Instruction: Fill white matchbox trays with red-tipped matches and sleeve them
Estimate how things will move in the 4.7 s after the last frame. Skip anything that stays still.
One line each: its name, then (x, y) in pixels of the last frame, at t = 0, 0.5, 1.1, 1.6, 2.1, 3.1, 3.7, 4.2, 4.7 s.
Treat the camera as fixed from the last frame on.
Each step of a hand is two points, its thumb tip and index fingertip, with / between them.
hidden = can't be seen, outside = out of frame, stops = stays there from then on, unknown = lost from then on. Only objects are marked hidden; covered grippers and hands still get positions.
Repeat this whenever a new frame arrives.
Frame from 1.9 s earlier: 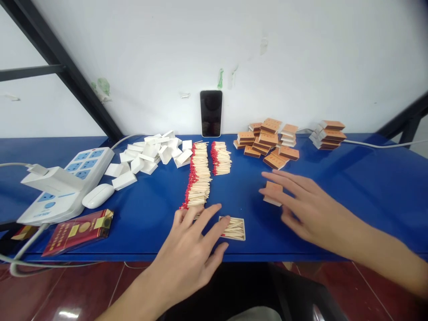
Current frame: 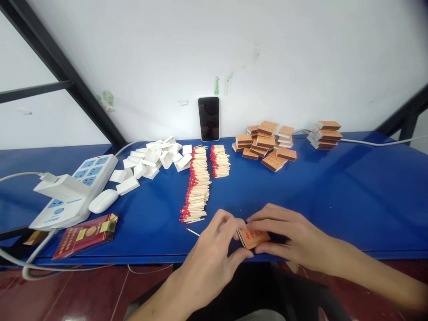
orange matchbox sleeve: (253, 236) (317, 145) (331, 128) stops
orange matchbox sleeve: (286, 153) (286, 153) (286, 153) (285, 155) (287, 193) stops
empty white matchbox tray: (183, 162) (183, 162) (183, 162) (184, 159) (178, 160) (193, 248) (193, 248) (193, 248) (196, 255)
single red-tipped match: (193, 232) (193, 232) (193, 232) (193, 232) (193, 232) (196, 225) (200, 229) stops
left hand: (247, 251)/(248, 232) (208, 254)/(211, 249) (135, 206)/(131, 206) (185, 165)/(184, 154) (179, 163)/(180, 157) (173, 233)/(182, 227) (164, 246)/(175, 242) (172, 245)/(179, 237) (190, 264)/(189, 242)
right hand: (258, 248)/(248, 235) (317, 157)/(311, 148) (313, 147)/(309, 139) (297, 168)/(287, 160) (245, 248)/(254, 243) (203, 229)/(202, 229) (206, 228)/(207, 230) (208, 219)/(209, 221) (213, 222)/(215, 225)

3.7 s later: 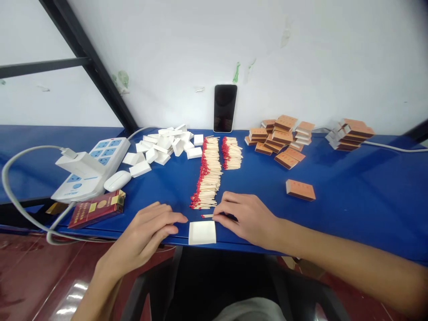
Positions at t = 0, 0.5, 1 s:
left hand: (176, 227)/(185, 225) (182, 227)/(189, 220) (198, 246)/(198, 227)
right hand: (216, 215)/(216, 217) (217, 207)/(217, 210) (223, 210)/(224, 214)

